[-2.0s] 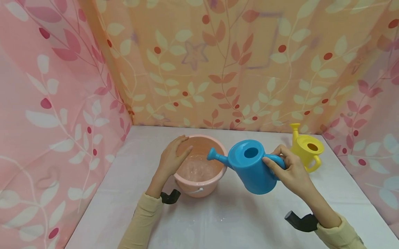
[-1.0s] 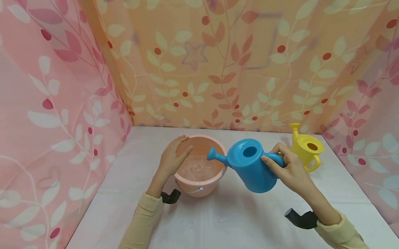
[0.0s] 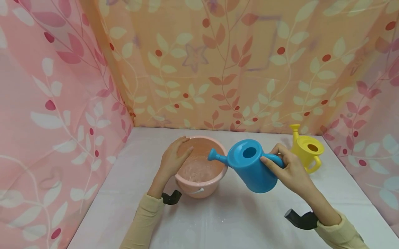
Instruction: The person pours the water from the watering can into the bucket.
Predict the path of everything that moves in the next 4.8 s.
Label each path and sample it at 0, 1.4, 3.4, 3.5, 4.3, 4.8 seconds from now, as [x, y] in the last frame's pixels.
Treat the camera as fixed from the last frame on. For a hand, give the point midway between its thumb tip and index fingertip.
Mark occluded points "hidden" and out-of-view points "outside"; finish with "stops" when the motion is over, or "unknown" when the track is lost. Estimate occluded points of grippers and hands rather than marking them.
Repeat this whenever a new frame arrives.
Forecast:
right hand: [265, 161] [267, 157] [262, 152] [262, 152] [262, 151] [257, 147]

